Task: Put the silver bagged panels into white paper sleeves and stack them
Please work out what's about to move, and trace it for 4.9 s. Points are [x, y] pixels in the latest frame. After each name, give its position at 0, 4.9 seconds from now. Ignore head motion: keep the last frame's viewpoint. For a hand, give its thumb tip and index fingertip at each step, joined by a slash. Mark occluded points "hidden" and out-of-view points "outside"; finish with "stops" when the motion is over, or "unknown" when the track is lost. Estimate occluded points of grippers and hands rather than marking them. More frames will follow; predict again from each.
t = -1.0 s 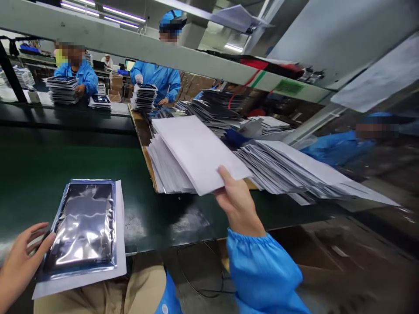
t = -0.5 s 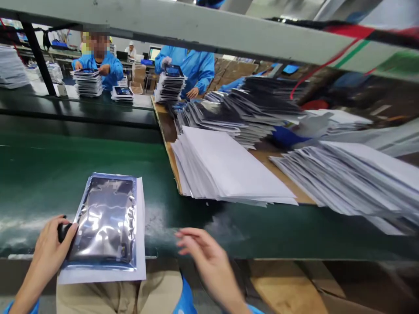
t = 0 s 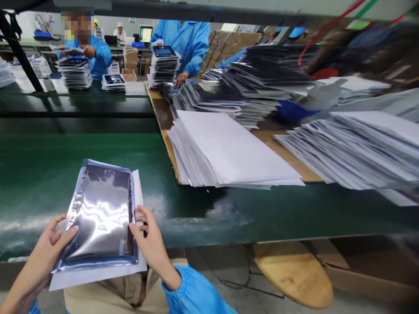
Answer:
silver bagged panel: [100, 215] outside
white paper sleeve: [98, 274] outside
right hand: [135, 225]/[139, 209] outside/[144, 304]

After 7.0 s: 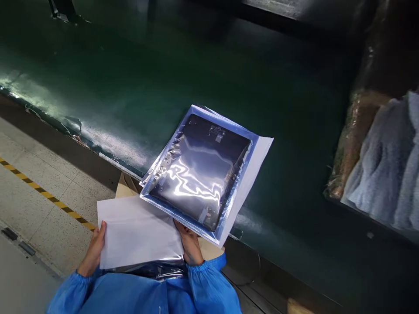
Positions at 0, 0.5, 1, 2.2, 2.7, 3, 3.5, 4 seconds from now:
white paper sleeve: [139, 232] [141, 247] [128, 223] [182, 181] hidden hidden hidden hidden
silver bagged panel: [196, 173] [196, 173] [196, 173] [196, 173] [196, 173] [196, 173] [198, 162] [193, 169]
left hand: [105, 221]/[109, 221] [113, 239]/[113, 236] [104, 233]/[102, 221] unknown

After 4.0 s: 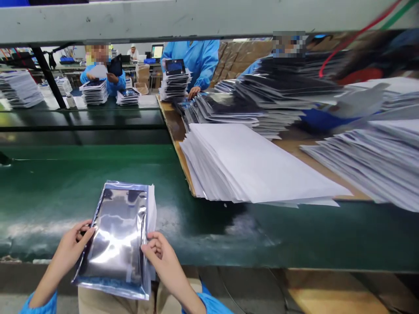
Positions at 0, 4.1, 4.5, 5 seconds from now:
silver bagged panel: [118, 237] [160, 268] [160, 272] [137, 303]
white paper sleeve: [152, 214] [109, 228] [109, 235] [84, 265]
left hand: [95, 228]/[93, 224] [93, 302]/[99, 303] outside outside
right hand: [142, 244]/[146, 239] [174, 294]/[174, 282] [172, 292]/[171, 289] outside

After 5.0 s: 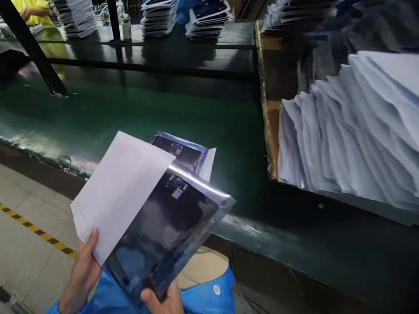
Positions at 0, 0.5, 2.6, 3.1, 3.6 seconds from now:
silver bagged panel: [164, 235] [126, 284] hidden hidden hidden
white paper sleeve: [119, 192] [116, 232] [64, 275] hidden hidden
left hand: [95, 224]/[96, 217] [93, 248]/[96, 242] unknown
right hand: [150, 286]/[155, 262] [161, 232]/[153, 230] outside/[109, 259] unknown

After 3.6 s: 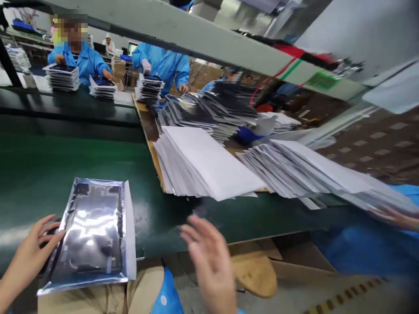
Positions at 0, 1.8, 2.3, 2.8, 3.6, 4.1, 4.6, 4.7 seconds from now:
silver bagged panel: [90, 233] hidden hidden [125, 269] [118, 277] [116, 275] outside outside
white paper sleeve: [130, 231] [76, 210] [81, 218] [72, 229] [64, 241] [54, 265] outside outside
left hand: [69, 227]/[59, 217] [91, 215]/[91, 217] [60, 281]/[79, 245] [51, 307]/outside outside outside outside outside

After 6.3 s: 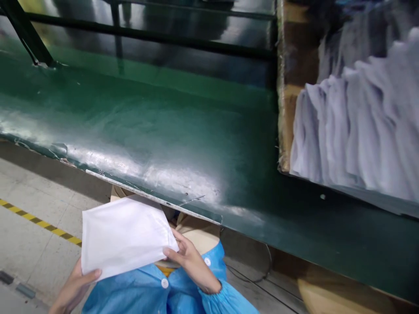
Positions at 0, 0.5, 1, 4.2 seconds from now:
white paper sleeve: [128, 235] [91, 238] hidden hidden
stack of white sleeves: [360, 126] [360, 126] [360, 126] outside
right hand: [164, 248]/[160, 227] [126, 271]/[114, 238] unknown

